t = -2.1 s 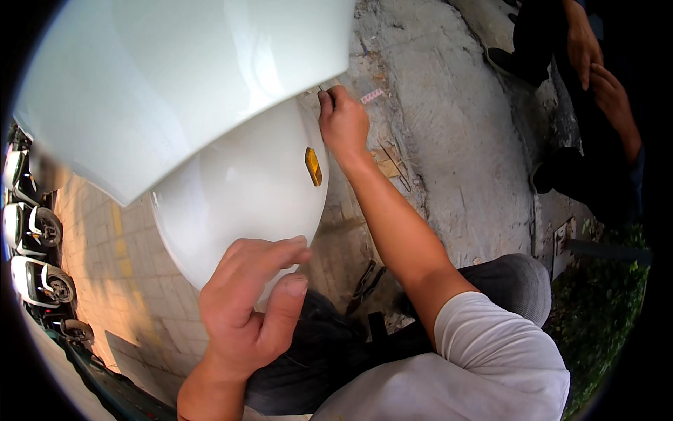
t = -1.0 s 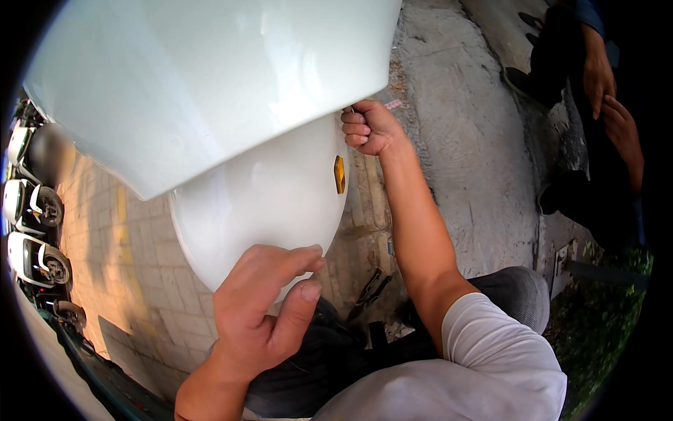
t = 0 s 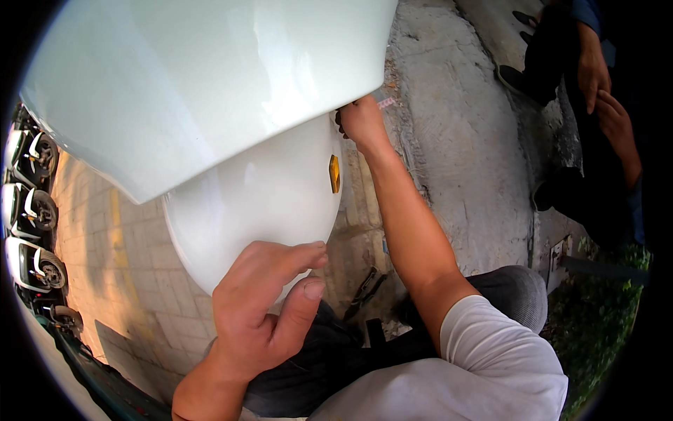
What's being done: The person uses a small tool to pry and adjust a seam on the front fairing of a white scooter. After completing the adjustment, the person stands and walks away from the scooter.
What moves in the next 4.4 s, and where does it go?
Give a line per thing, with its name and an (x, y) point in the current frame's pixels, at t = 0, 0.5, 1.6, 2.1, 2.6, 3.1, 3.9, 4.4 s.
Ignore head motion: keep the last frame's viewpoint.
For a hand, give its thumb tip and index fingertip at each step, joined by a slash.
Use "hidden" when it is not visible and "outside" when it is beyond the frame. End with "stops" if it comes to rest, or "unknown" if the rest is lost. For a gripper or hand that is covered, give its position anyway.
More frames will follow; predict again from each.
small metal hex key: (351, 107) (348, 109) (344, 101) (346, 122) (344, 106) (351, 123) (350, 113) (339, 102)
left hand: (316, 280)/(315, 252) (308, 277)/(308, 249) (326, 283)/(329, 255) (322, 280)/(323, 254) (316, 290)/(317, 259) (326, 284)/(327, 257) (324, 281)/(327, 252) (343, 294)/(343, 265)

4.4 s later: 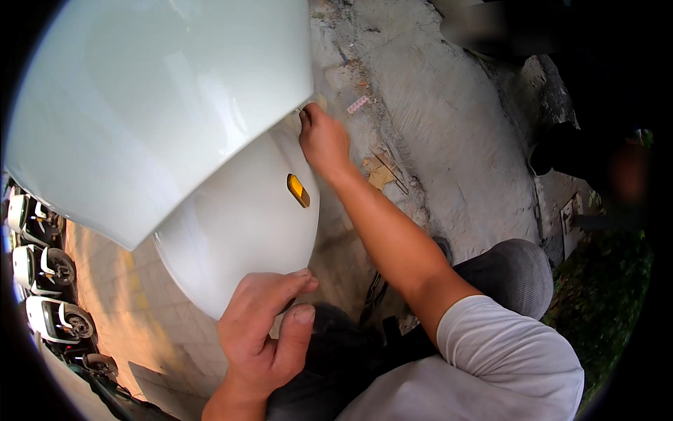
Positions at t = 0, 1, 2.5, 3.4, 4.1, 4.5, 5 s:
left hand: (308, 304)/(303, 276) (279, 299)/(272, 277) (280, 307)/(274, 283) (286, 304)/(279, 280) (276, 301)/(273, 272) (280, 299)/(274, 274) (281, 305)/(275, 281)
right hand: (306, 116)/(309, 118) (302, 108)/(301, 115) (299, 107)/(295, 116) (302, 110)/(296, 116) (299, 111)/(294, 117) (304, 112)/(305, 110) (304, 108)/(299, 111)

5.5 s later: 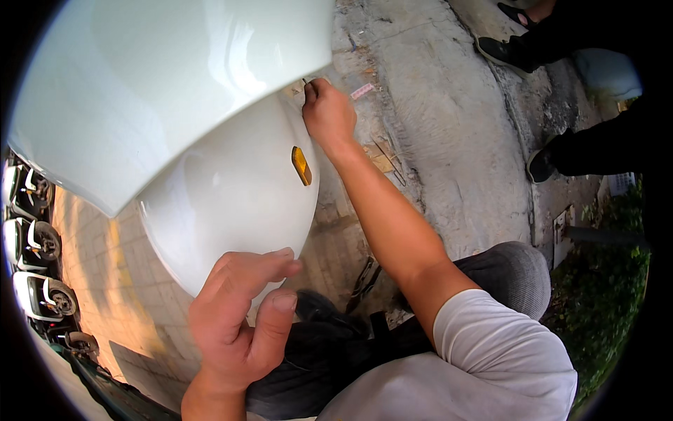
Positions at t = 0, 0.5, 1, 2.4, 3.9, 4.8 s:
small metal hex key: (308, 84) (318, 99) (310, 88) (314, 85) (287, 97) (295, 109)
left hand: (288, 288)/(281, 257) (278, 283)/(272, 257) (281, 286)/(276, 258) (282, 292)/(276, 264) (310, 227)/(304, 203) (323, 207)/(320, 190)
right hand: (310, 88)/(311, 91) (312, 84)/(305, 91) (309, 85)/(304, 88) (309, 86)/(313, 94) (295, 108)/(294, 110) (292, 99)/(286, 112)

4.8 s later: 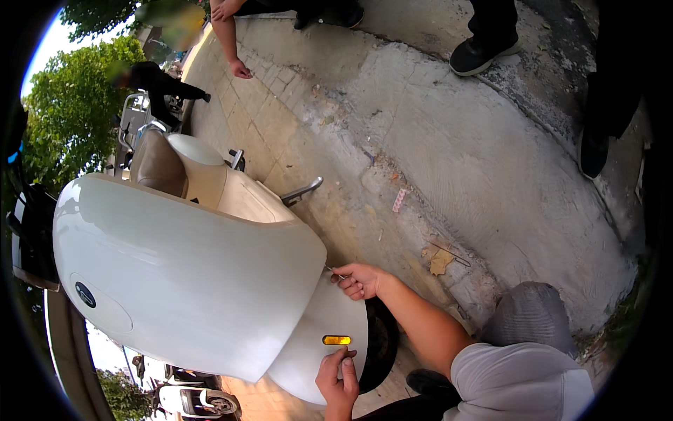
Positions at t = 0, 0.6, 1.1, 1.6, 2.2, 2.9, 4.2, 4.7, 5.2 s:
small metal hex key: (339, 275) (331, 271) (341, 270) (347, 261) (356, 268) (349, 258) (350, 258) (348, 264) (346, 258)
left hand: (347, 359)/(346, 350) (343, 381)/(341, 370) (343, 381)/(339, 371) (347, 385)/(341, 376) (336, 399)/(325, 391) (343, 393)/(336, 383) (333, 398)/(326, 389) stops
right hand: (332, 269)/(334, 280) (336, 270)/(340, 273) (335, 266)/(332, 273) (340, 264)/(341, 261) (343, 257)/(341, 258) (341, 260)/(345, 256) (341, 259)/(345, 254) (339, 256)/(340, 263) (337, 259)/(341, 256)

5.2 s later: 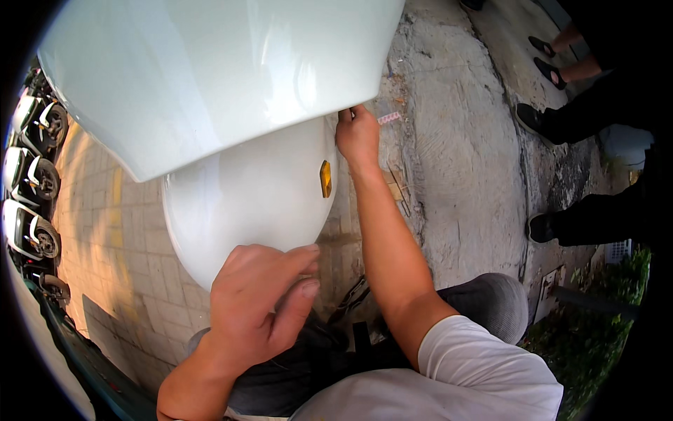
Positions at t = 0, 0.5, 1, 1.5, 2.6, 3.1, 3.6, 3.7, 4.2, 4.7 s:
small metal hex key: (351, 113) (349, 119) (350, 112) (351, 120) hidden hidden hidden hidden (345, 128) hidden
left hand: (304, 279)/(312, 252) (304, 268)/(314, 241) (303, 281)/(313, 253) (305, 271)/(311, 242) (292, 283)/(297, 254) (308, 275)/(318, 246) (287, 289)/(291, 259) (290, 288)/(294, 255) (303, 279)/(312, 249) (289, 294)/(294, 267)

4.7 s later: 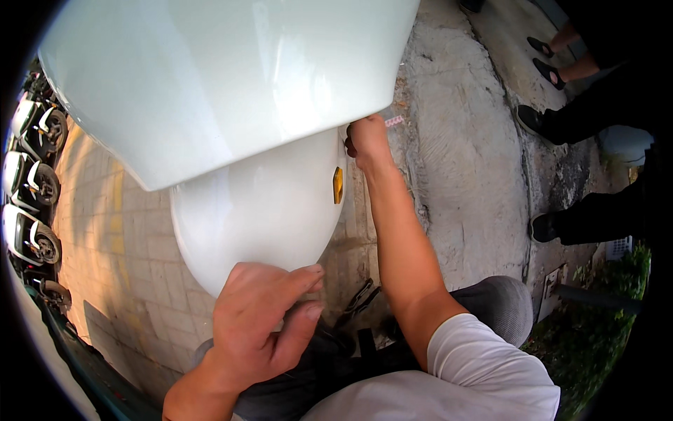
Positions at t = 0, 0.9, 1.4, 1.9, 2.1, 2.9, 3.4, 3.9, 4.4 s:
small metal hex key: hidden hidden hidden (347, 129) (355, 126) (349, 120) (349, 122) (350, 125) (348, 109)
left hand: (308, 302)/(314, 274) (367, 213)/(371, 202) (347, 132)/(352, 131) (359, 138)/(362, 143) (367, 137)/(371, 142) (351, 266)/(338, 215) (298, 293)/(294, 248) (285, 277)/(284, 235) (285, 283)/(277, 241)
right hand: (352, 108)/(344, 115) (340, 114)/(337, 117) (330, 112)/(332, 118) (362, 145)/(359, 147) (363, 152)/(367, 137) (350, 132)/(351, 141) (355, 116)/(349, 141) (353, 115)/(354, 138) (352, 111)/(348, 134)

